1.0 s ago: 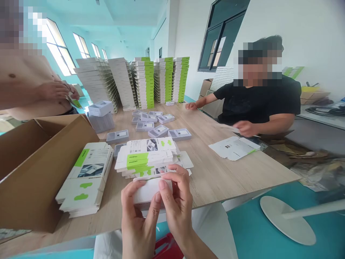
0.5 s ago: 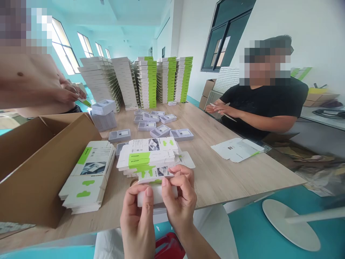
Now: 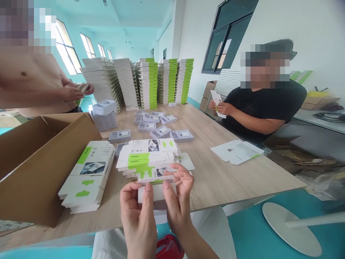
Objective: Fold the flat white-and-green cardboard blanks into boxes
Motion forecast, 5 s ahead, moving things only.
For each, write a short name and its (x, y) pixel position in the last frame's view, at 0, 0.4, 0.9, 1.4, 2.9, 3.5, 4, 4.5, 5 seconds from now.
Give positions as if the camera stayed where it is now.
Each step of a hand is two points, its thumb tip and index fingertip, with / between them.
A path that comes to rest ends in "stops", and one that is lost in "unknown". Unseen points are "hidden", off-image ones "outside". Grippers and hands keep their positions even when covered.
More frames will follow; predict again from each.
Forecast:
white-and-green cardboard box: (156, 193) (159, 194) (156, 201) (158, 206) (208, 157) stops
white-and-green cardboard box: (148, 153) (148, 153) (148, 153) (148, 153) (148, 154) (156, 165) (160, 190) (168, 206) (164, 218)
left hand: (146, 183)/(139, 187) (142, 181)/(139, 180) (140, 187)/(147, 189) (133, 196)/(147, 191) (143, 164)/(148, 159) (126, 174)/(125, 174) (138, 193)/(138, 188) (150, 199)/(149, 195) (156, 221)/(179, 231)
right hand: (170, 181)/(173, 174) (170, 182)/(160, 179) (164, 189)/(161, 197) (174, 190)/(161, 191) (213, 151)/(214, 152) (178, 178)/(167, 165) (178, 167)/(179, 154) (174, 174)/(184, 178) (168, 176)/(167, 170)

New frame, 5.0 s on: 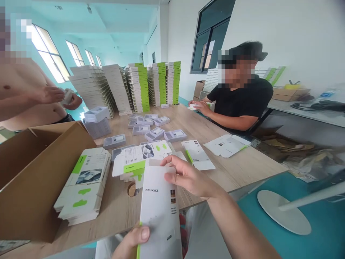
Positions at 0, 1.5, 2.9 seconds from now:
white-and-green cardboard box: (160, 212) (158, 198) (160, 207)
left hand: (153, 217)/(177, 225) (145, 193)/(152, 207) (152, 223)/(138, 209)
right hand: (162, 174)/(162, 169) (169, 179)/(158, 175) (173, 216)/(177, 197)

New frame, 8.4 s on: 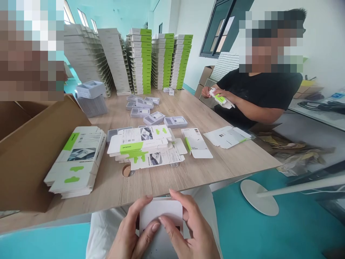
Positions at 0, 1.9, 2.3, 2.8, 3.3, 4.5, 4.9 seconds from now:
white-and-green cardboard box: (161, 229) (155, 188) (147, 182) (154, 178) (147, 179) (145, 177) (147, 185)
left hand: (152, 218)/(151, 197) (146, 196)/(140, 182) (150, 204)/(160, 174) (162, 193)/(165, 166) (139, 185)/(141, 170) (130, 179)/(132, 168) (130, 195)/(136, 185)
right hand: (167, 213)/(167, 192) (175, 176)/(156, 173) (162, 173)/(147, 163) (164, 175)/(146, 159) (161, 163)/(161, 159) (152, 164)/(137, 164) (141, 194)/(135, 178)

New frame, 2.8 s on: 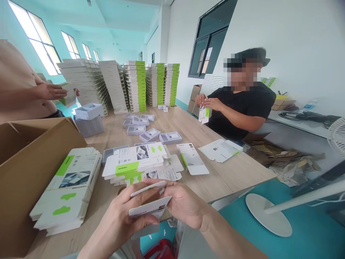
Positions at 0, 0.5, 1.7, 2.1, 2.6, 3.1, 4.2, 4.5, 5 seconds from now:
white-and-green cardboard box: (150, 201) (143, 204) (141, 202) (143, 210) (147, 207) (148, 203) (146, 207) stops
left hand: (159, 219)/(160, 188) (135, 212)/(137, 193) (125, 205)/(128, 192) (125, 224)/(132, 211) (124, 208)/(141, 204) (137, 208)/(142, 197) (146, 211)/(144, 197) (145, 204)/(146, 201) (139, 203)/(140, 205)
right hand: (160, 198)/(142, 181) (157, 185)/(157, 180) (147, 187)/(133, 187) (136, 222)/(131, 203) (161, 190)/(147, 204) (158, 188)/(151, 200) (158, 193)/(159, 202) (156, 199)/(151, 202) (158, 198)/(154, 203)

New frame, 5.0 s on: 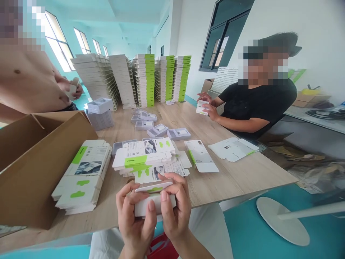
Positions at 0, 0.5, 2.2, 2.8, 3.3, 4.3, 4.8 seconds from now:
left hand: (147, 194)/(148, 196) (141, 190)/(136, 193) (138, 203)/(135, 192) (140, 202)/(140, 192) (138, 203)/(137, 189) (140, 176)/(136, 181) (137, 181)/(145, 187)
right hand: (166, 191)/(162, 196) (165, 184)/(162, 192) (167, 184)/(163, 193) (172, 185)/(156, 183) (176, 183)/(158, 173) (159, 190)/(160, 174) (162, 196)/(165, 175)

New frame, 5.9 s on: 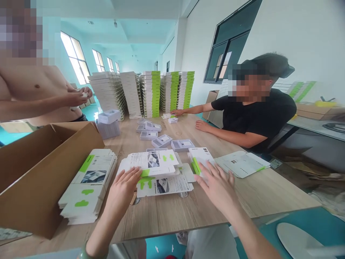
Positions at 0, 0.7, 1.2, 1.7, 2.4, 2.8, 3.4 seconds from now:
white-and-green cardboard box: (148, 165) (160, 198) (156, 225) (157, 233) (156, 216) (160, 223) (159, 234)
left hand: (137, 178)/(144, 173) (137, 206)/(137, 207) (142, 237)/(146, 229) outside/(157, 235) (156, 210)/(152, 210) (148, 208)/(139, 192) (142, 236)/(141, 217)
right hand: (199, 173)/(199, 164) (177, 185)/(178, 168) (171, 198)/(180, 201) (158, 237)/(159, 212) (168, 204)/(159, 197) (170, 214)/(167, 203) (183, 222)/(179, 196)

